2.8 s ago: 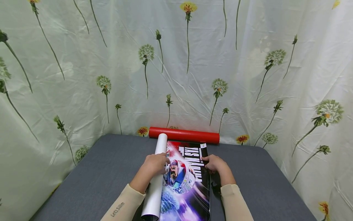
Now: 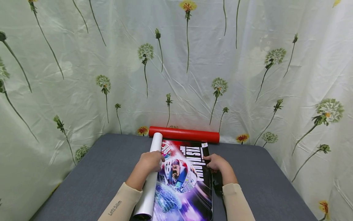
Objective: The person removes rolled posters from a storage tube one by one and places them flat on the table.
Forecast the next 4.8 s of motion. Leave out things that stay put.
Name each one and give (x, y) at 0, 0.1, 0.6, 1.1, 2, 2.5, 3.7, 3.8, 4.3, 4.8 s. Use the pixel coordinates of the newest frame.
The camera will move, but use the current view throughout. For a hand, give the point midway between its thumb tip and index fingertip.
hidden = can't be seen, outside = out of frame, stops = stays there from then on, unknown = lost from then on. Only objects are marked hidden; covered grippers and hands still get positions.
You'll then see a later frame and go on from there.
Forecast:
left hand: (160, 167) (159, 167) (159, 167) (159, 168) (160, 167) (157, 168) (151, 167) stops
right hand: (205, 163) (205, 163) (206, 163) (208, 164) (209, 163) (208, 164) (210, 164) stops

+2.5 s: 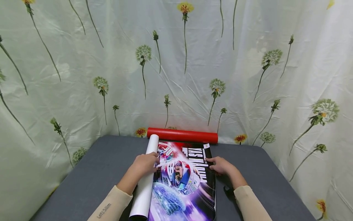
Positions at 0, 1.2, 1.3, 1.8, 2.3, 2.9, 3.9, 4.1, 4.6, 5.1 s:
left hand: (155, 170) (150, 168) (150, 169) (150, 169) (149, 168) (148, 168) (148, 169) (148, 169) stops
right hand: (207, 165) (208, 165) (208, 165) (209, 164) (211, 165) (212, 165) (215, 165) stops

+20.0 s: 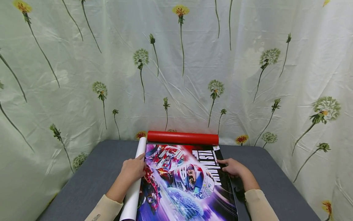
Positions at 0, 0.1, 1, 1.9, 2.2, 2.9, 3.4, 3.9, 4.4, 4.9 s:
left hand: (141, 174) (141, 174) (140, 173) (139, 172) (140, 173) (136, 171) (138, 173) (138, 168) (136, 170) (134, 168)

